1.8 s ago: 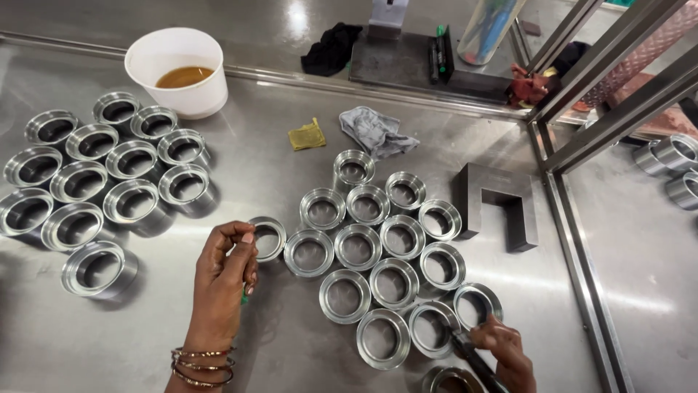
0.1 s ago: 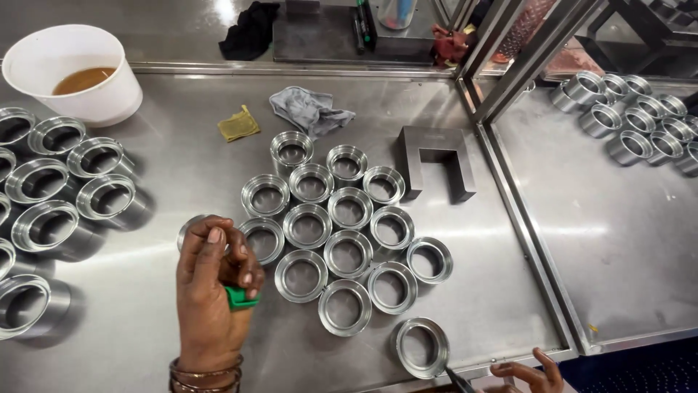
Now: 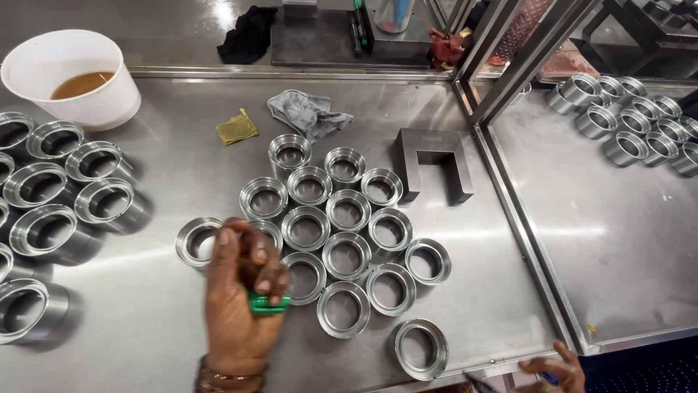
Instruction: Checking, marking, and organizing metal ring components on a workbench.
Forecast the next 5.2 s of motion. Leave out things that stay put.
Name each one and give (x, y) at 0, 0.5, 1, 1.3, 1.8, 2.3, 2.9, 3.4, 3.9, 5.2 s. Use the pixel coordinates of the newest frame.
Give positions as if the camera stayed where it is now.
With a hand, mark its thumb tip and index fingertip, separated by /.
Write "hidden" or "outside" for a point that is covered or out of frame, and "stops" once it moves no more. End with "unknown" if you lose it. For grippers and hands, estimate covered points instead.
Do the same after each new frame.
black marker with green end: (482, 385) (419, 347) (438, 344) (531, 281) (465, 151) stops
green marker cap: (268, 302) (361, 322) (398, 335) (495, 278) (451, 124) stops
small yellow cloth: (236, 129) (236, 129) (236, 129) (236, 129) (236, 129) (236, 129) (194, 104) (90, 77) (155, 90) (257, 80)
white plastic tub of oil: (73, 81) (73, 81) (73, 81) (73, 81) (73, 81) (73, 81) (73, 81) (81, 81) (136, 86) (192, 88)
left hand: (227, 237)/(249, 230) (325, 250)/(349, 247) (350, 259)/(379, 254) (283, 250)/(313, 241) (245, 256)/(268, 246) outside outside outside outside (232, 276)/(203, 249)
right hand: (529, 374)/(534, 361) (453, 345)/(436, 338) (469, 335)/(454, 328) (527, 261)/(532, 265) (493, 160)/(491, 139) (265, 117)/(267, 115) (204, 98)/(204, 99) (119, 71)/(85, 62) (175, 82)/(159, 86) (272, 84)/(261, 74)

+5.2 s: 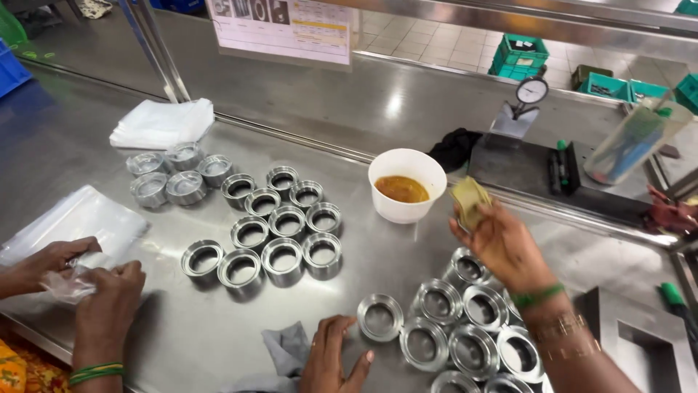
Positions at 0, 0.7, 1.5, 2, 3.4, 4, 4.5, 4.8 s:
small yellow cloth: (470, 202) (482, 377) (473, 361) (450, 366) (463, 376) (476, 381) (495, 359) (499, 362)
steel ring: (380, 318) (471, 383) (285, 309) (301, 312) stops
steel ring: (423, 344) (423, 344) (423, 344) (407, 371) (346, 324) stops
steel ring: (454, 384) (454, 384) (454, 384) (454, 384) outside outside (385, 318) (372, 294)
steel ring: (438, 300) (438, 300) (438, 300) (438, 300) (438, 300) (438, 300) (438, 300) (414, 328)
left hand: (369, 358)/(354, 320) outside/(450, 341) (339, 337)/(337, 299) outside/(395, 351) outside/(440, 378) outside/(436, 356) (396, 337)/(384, 288) (414, 360)/(403, 324)
right hand: (479, 207)/(466, 193) (492, 360)/(476, 331) (499, 348)/(483, 324) (473, 360)/(459, 334) (469, 372)/(455, 346) (483, 370)/(456, 344) (504, 362)/(501, 326) (493, 369)/(500, 325)

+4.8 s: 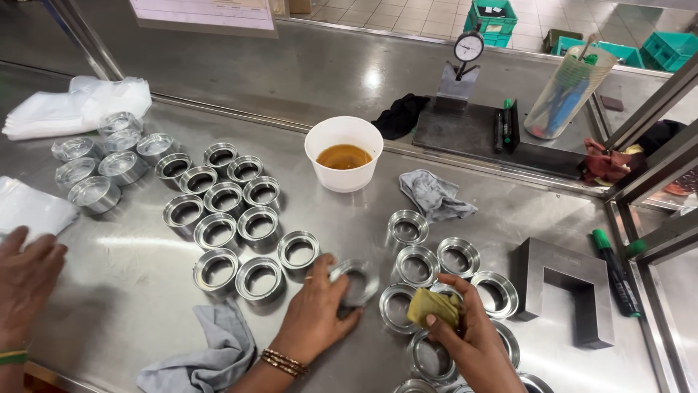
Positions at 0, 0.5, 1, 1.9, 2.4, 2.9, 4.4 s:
small yellow cloth: (432, 308) (398, 331) (427, 304) (390, 346) (450, 303) hidden (460, 300)
steel ring: (354, 284) (376, 337) (291, 300) (286, 307) stops
steel ring: (402, 308) (402, 308) (402, 308) (405, 344) (322, 277) stops
steel ring: (417, 266) (417, 266) (417, 266) (417, 266) (417, 266) (451, 311) (335, 225)
steel ring: (408, 228) (408, 228) (408, 228) (408, 228) (408, 228) (408, 228) (410, 285)
left hand: (357, 315)/(347, 282) (385, 355)/(372, 306) (332, 323)/(330, 283) (415, 366)/(400, 302) (387, 298)/(390, 268) (424, 322)/(430, 308) (424, 315)/(406, 273)
right hand: (427, 315)/(438, 275) (408, 323)/(393, 299) (442, 308)/(436, 279) (420, 317)/(410, 291) (473, 299)/(461, 279) (464, 307)/(457, 281) (480, 302)/(474, 276)

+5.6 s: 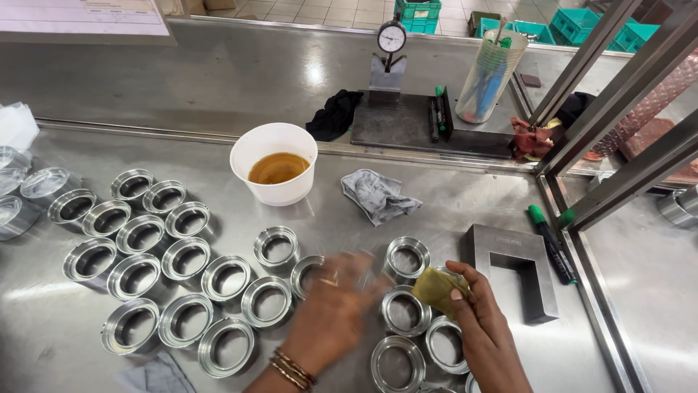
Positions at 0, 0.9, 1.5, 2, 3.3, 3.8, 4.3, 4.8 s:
small yellow cloth: (438, 289) (393, 327) (451, 289) (431, 306) (434, 299) (437, 304) (375, 338) (435, 296)
steel ring: (406, 311) (408, 325) (347, 272) stops
steel ring: (397, 365) (397, 365) (401, 362) (383, 319) (277, 353) stops
steel ring: hidden hidden hidden hidden outside (380, 327) (389, 331) (307, 317)
left hand: (352, 310)/(371, 280) (416, 365)/(401, 293) (365, 387)/(381, 368) (396, 345)/(396, 307) outside/(367, 369) (396, 382)/(376, 329) (407, 368)/(389, 297) outside/(406, 381)
right hand: (456, 291)/(448, 268) (425, 301)/(410, 283) (468, 290)/(462, 265) (450, 290)/(442, 265) (443, 295)/(432, 279) (444, 299)/(443, 271) (413, 322)/(397, 296) (449, 294)/(441, 274)

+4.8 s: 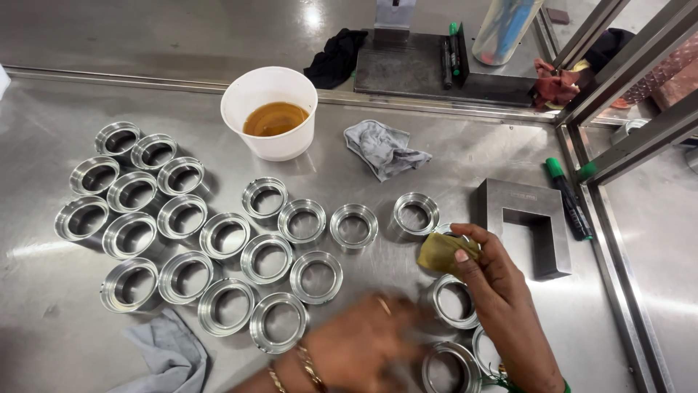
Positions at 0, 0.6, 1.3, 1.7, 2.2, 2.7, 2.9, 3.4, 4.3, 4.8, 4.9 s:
small yellow cloth: (445, 254) (387, 284) (440, 264) (440, 259) (442, 258) (443, 258) (445, 257) (449, 252) (406, 265) (449, 260) (457, 253)
steel ring: (130, 285) (130, 285) (130, 285) (130, 285) (63, 303) (15, 324) outside hidden hidden hidden hidden
steel ring: (185, 277) (185, 277) (185, 277) (185, 277) (109, 254) (45, 265) (24, 264) (26, 276) stops
steel ring: (225, 236) (225, 236) (225, 236) (225, 236) (167, 201) (111, 183) (98, 173) stops
steel ring: (227, 307) (227, 307) (227, 307) (227, 307) (128, 301) (78, 298) (58, 298) stops
steel ring: (266, 259) (266, 259) (266, 259) (266, 259) (163, 248) (105, 242) (86, 236) (78, 242) stops
steel ring: (264, 199) (264, 199) (264, 199) (264, 199) (228, 171) (213, 140) (220, 144) stops
steel ring: (302, 222) (302, 222) (302, 222) (274, 219) (214, 212) (152, 203) (130, 198) (121, 199) stops
steel ring: (353, 226) (353, 226) (353, 226) (326, 220) (266, 195) (199, 175) (174, 168) (157, 162) stops
steel ring: (279, 322) (279, 322) (279, 322) (279, 322) (169, 323) (132, 303) (117, 297) (121, 293) stops
steel ring: (316, 277) (316, 277) (316, 277) (274, 273) (215, 262) (176, 251) (162, 248) (132, 239) stops
steel ring: (450, 370) (402, 284) (362, 284) (335, 272) (273, 242) (211, 214) (188, 203) (169, 198) stops
steel ring: (416, 214) (416, 214) (416, 214) (416, 214) (416, 214) (416, 214) (416, 214) (416, 214) (394, 261) (210, 260) (210, 260)
steel ring: (117, 139) (117, 139) (117, 139) (117, 139) (117, 139) (92, 129) (86, 124) (92, 130) stops
steel ring: (154, 152) (154, 152) (154, 152) (154, 152) (154, 152) (138, 130) (133, 113) (140, 104) stops
steel ring: (180, 176) (180, 176) (180, 176) (180, 176) (173, 159) (165, 156) (142, 145) (134, 137) stops
steel ring: (132, 192) (132, 192) (132, 192) (132, 192) (97, 174) (74, 166) (55, 161) stops
steel ring: (182, 216) (182, 216) (182, 216) (182, 216) (115, 207) (63, 214) (53, 207) stops
steel ring: (129, 235) (129, 235) (129, 235) (129, 235) (63, 237) (4, 242) outside (11, 238) stops
left hand: (391, 365)/(411, 337) (411, 322)/(402, 266) (380, 313)/(381, 260) (355, 296)/(347, 237) (297, 260)/(287, 209) (244, 232)/(224, 189) (222, 221)/(199, 179) (397, 251)/(397, 211) (370, 256)/(371, 248) (349, 265)/(346, 247) (415, 297)/(415, 276)
right hand: (461, 252)/(452, 231) (430, 269)/(416, 249) (458, 261)/(441, 242) (459, 257)/(442, 238) (460, 255)/(444, 238) (462, 256)/(446, 238) (463, 255)/(447, 237) (463, 248)/(450, 231) (399, 261)/(398, 240) (476, 259)/(463, 233) (484, 253)/(474, 227)

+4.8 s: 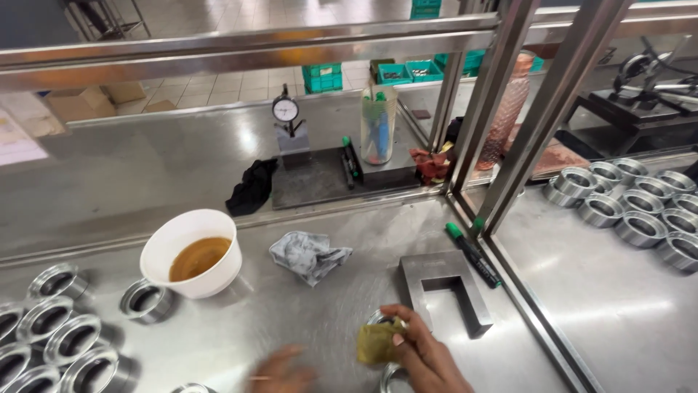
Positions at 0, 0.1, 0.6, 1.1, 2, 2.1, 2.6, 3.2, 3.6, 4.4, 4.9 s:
small yellow cloth: (378, 343) (381, 334) (375, 360) outside (393, 322) (393, 325) outside (380, 336) (393, 324) (333, 386) (385, 337)
steel ring: (399, 381) (399, 381) (312, 371) (332, 386) outside stops
steel ring: (387, 329) (387, 329) (387, 329) (387, 329) (343, 374) (320, 374) outside (248, 384) (207, 386) stops
steel ring: outside outside outside outside outside outside outside outside outside (348, 385) (295, 388)
left hand: (305, 375)/(299, 355) (373, 389)/(366, 365) outside/(304, 357) outside/(343, 364) outside/(340, 361) outside/(317, 361) outside/(325, 367) (304, 390)/(290, 342) outside (352, 392)/(335, 369) outside/(304, 352)
right hand: (398, 335)/(385, 313) (400, 327)/(389, 305) (382, 351)/(373, 326) (354, 363)/(341, 343) (396, 324)/(396, 311) (394, 328)/(394, 312) (352, 361)/(336, 351) (390, 331)/(376, 318) (403, 318)/(393, 305) (360, 358)/(354, 342) (401, 326)/(388, 312)

